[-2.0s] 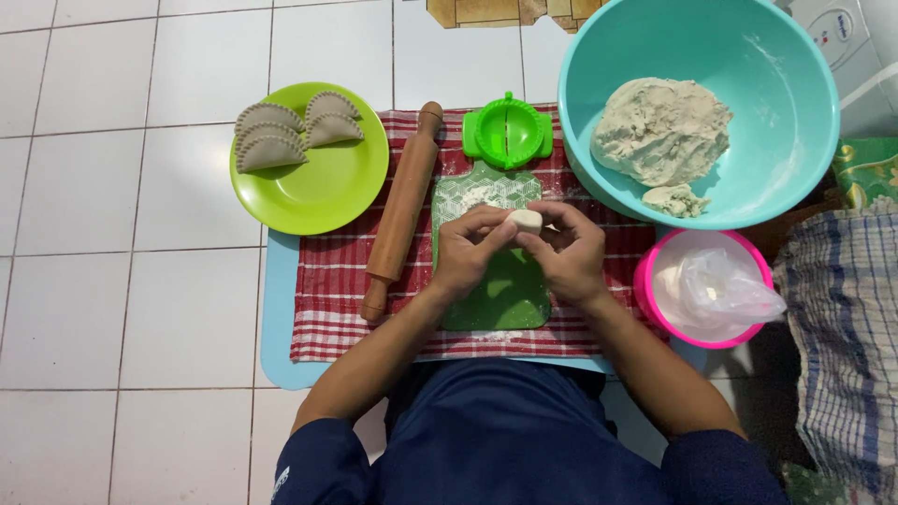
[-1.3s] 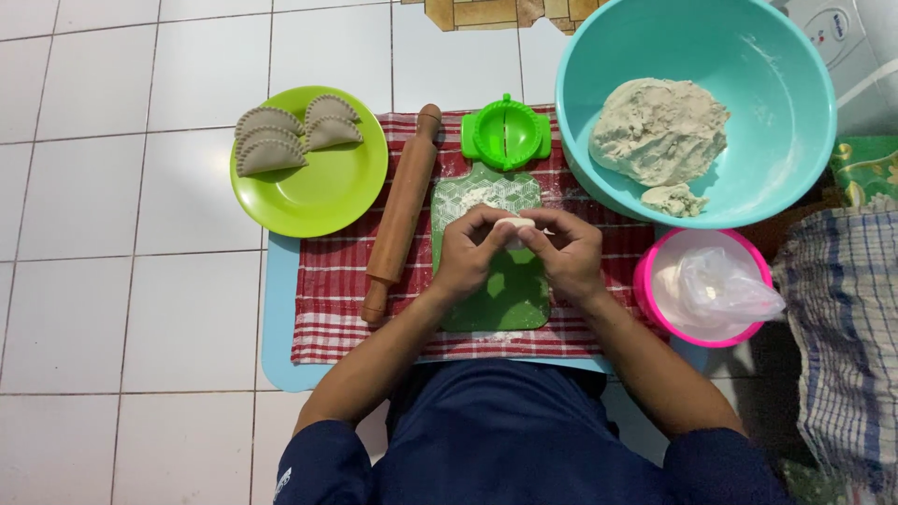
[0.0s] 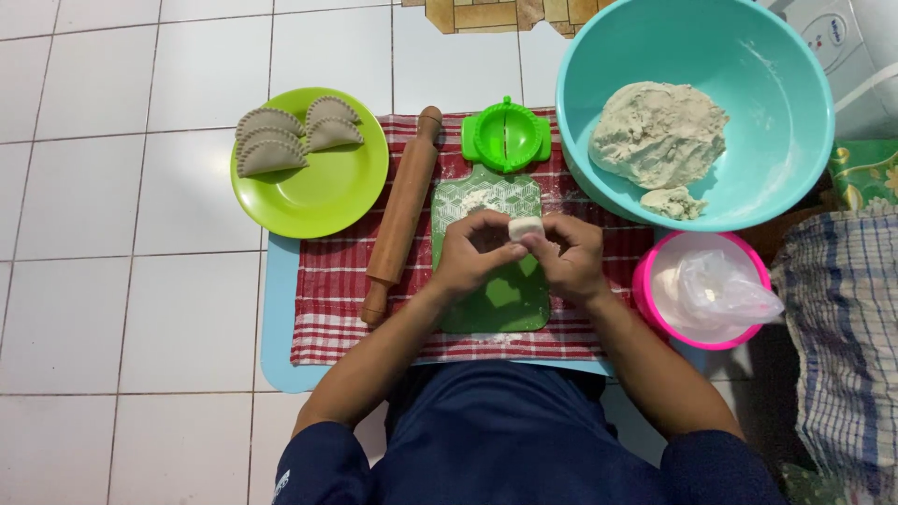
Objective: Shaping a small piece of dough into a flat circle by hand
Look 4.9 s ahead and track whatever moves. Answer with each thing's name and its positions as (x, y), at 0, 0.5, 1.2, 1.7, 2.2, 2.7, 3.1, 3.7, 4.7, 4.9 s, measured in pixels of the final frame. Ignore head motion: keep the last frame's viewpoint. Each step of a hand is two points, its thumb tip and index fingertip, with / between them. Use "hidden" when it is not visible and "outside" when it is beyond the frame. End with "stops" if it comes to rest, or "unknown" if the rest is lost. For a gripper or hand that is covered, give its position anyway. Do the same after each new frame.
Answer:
small flattened piece of dough: (526, 229) (524, 230) (521, 232) (519, 233) (526, 232) (524, 231) (522, 232) (520, 224) (512, 243) (512, 234)
left hand: (526, 250)/(517, 224) (510, 228)/(514, 215) (510, 227)/(517, 213) (517, 233)/(514, 223) (517, 233)/(522, 222) (515, 234)/(514, 208) (515, 235)/(517, 222) (516, 224)/(517, 216) (515, 242)/(517, 226) (517, 245)/(512, 227)
right hand: (520, 231)/(526, 232) (514, 240)/(525, 237) (517, 238)/(523, 235) (525, 233)/(529, 245) (523, 227)/(527, 240) (516, 230)/(519, 226) (525, 231)/(526, 240) (517, 230)/(524, 229) (523, 232)/(519, 246) (516, 235)/(515, 247)

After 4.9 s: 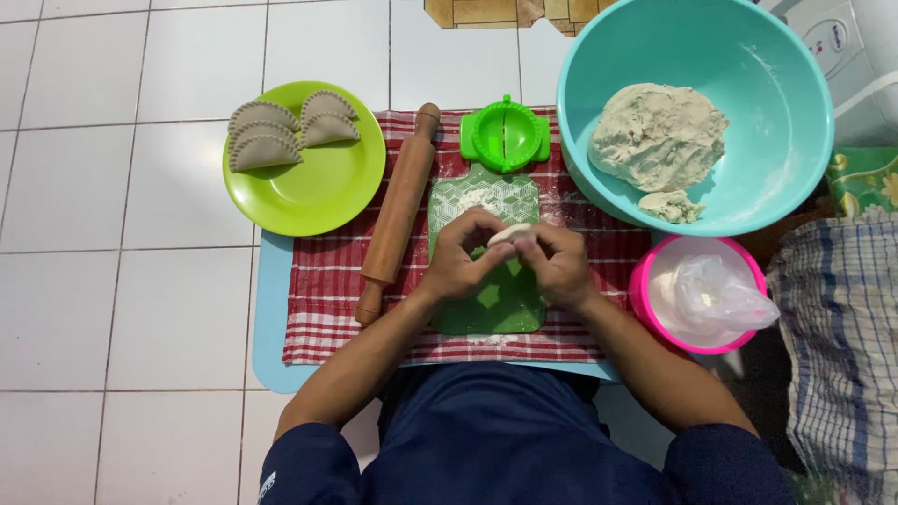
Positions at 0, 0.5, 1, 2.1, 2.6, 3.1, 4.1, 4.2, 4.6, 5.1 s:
small flattened piece of dough: (511, 236) (513, 254) (520, 251) (517, 243) (525, 255) (512, 259) (499, 266) (499, 267) (501, 269) (507, 268)
left hand: (515, 247)/(511, 228) (516, 242)/(518, 234) (507, 248)/(504, 241) (508, 235)/(506, 231) (505, 237)/(506, 238) (522, 258)/(522, 249) (530, 289)/(529, 251) (530, 290)/(531, 253) (530, 287)/(534, 253) (526, 283)/(533, 249)
right hand: (514, 236)/(513, 248) (520, 245)/(530, 268) (524, 244)/(522, 263) (513, 242)/(518, 251) (500, 258)/(515, 228) (498, 262)/(496, 234) (494, 284)/(488, 257) (491, 287)/(489, 259) (489, 279)/(490, 258) (503, 275)/(502, 254)

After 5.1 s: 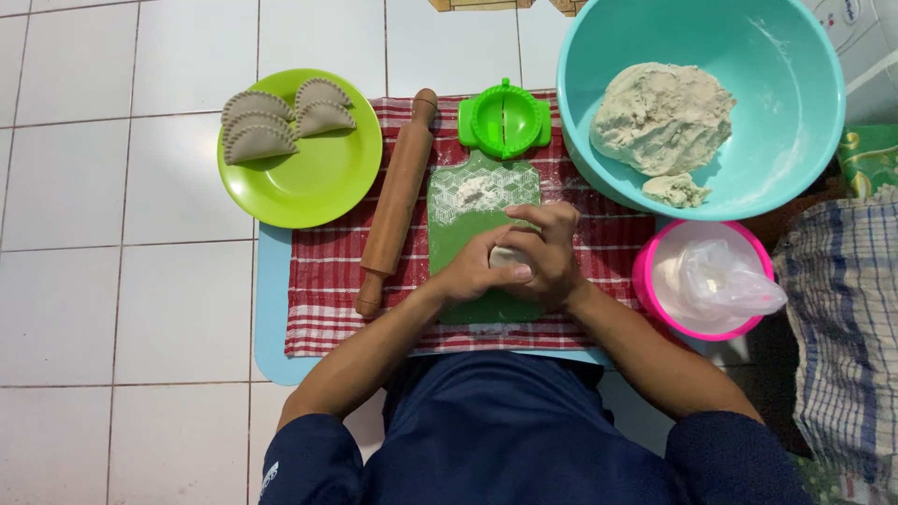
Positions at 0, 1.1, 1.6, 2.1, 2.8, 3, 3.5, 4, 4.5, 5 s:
small flattened piece of dough: (507, 257) (512, 255) (516, 257) (520, 257) (525, 262) (521, 259) (515, 261) (512, 264) (513, 265) (522, 224)
left hand: (527, 272)/(534, 237) (525, 268)/(527, 248) (528, 274)/(522, 215) (531, 268)/(527, 215) (526, 257)/(523, 215) (534, 279)/(532, 226) (533, 267)/(529, 222) (533, 273)/(528, 243) (536, 273)/(539, 236) (514, 236)/(507, 210)
right hand: (502, 264)/(501, 242) (503, 268)/(494, 231) (499, 268)/(500, 230) (489, 258)/(502, 235) (497, 251)/(507, 242) (492, 257)/(503, 240) (497, 255)/(501, 247) (497, 258)/(498, 251) (496, 257)/(503, 254) (518, 231)/(526, 215)

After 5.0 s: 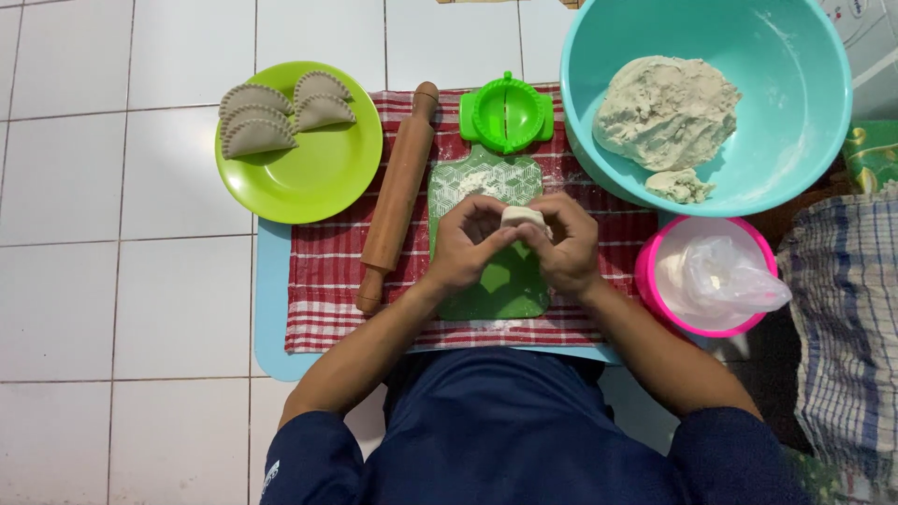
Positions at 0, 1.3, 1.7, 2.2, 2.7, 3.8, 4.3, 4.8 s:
small flattened piece of dough: (523, 219) (521, 210) (519, 227) (463, 180) (465, 181) (451, 179) stops
left hand: (515, 231)/(508, 205) (506, 219)/(506, 204) (518, 228)/(517, 223) (453, 186)/(456, 181) (459, 195)/(452, 181) (447, 195)/(438, 179) stops
right hand: (519, 226)/(527, 210) (518, 213)/(525, 219) (524, 220)/(530, 239) (536, 203)/(549, 172) (490, 227)/(526, 180) (487, 225)/(505, 189) (466, 246)/(490, 173) (491, 229)/(505, 147)

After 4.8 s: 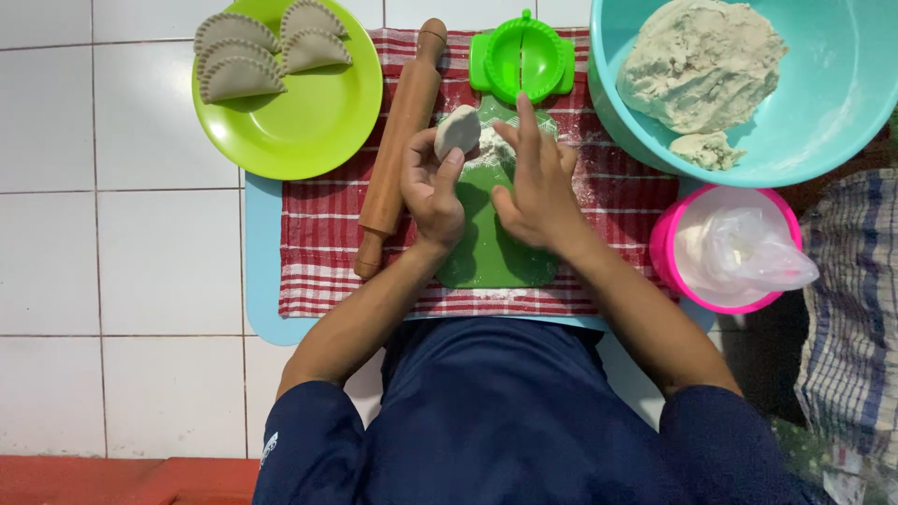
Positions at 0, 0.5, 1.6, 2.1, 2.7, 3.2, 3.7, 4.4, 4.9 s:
small flattened piece of dough: (457, 132) (462, 133) (478, 139) (528, 180) (541, 183) (524, 199) (528, 194) (524, 190) (516, 199)
left hand: (452, 151)/(439, 134) (459, 156)/(444, 136) (475, 156)/(467, 131) (524, 178)/(521, 173) (535, 182)/(534, 176) (525, 176)/(528, 169) (521, 182)/(509, 195) (517, 174)/(515, 177) (526, 187)/(522, 177)
right hand: (500, 191)/(522, 97) (497, 179)/(492, 79) (518, 191)/(541, 106) (524, 177)/(528, 181) (542, 171)/(542, 188) (533, 182)/(537, 203) (527, 199)/(529, 207) (517, 200)/(519, 193) (531, 182)/(526, 194)

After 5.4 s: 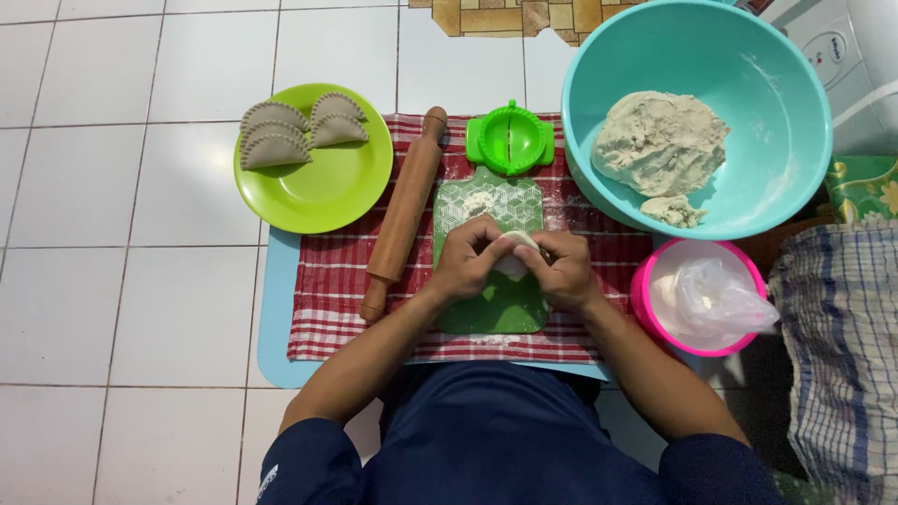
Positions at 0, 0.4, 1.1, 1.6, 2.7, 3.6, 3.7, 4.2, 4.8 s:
small flattened piece of dough: (515, 252) (516, 250) (514, 247) (516, 253) (514, 263) (510, 237) (520, 233) (513, 233) (518, 241)
left hand: (515, 239)/(505, 249) (514, 237)/(517, 230) (513, 238)/(507, 245) (510, 239)/(508, 250) (516, 244)/(514, 245) (507, 236)/(504, 215) (494, 221)/(498, 218) (519, 244)/(510, 242) (513, 233)/(512, 231)
right hand: (514, 245)/(518, 258) (522, 238)/(520, 251) (526, 234)/(519, 234) (519, 240)/(518, 248) (521, 249)/(528, 265) (515, 248)/(521, 240) (525, 236)/(527, 231) (522, 243)/(523, 208) (530, 238)/(515, 218)

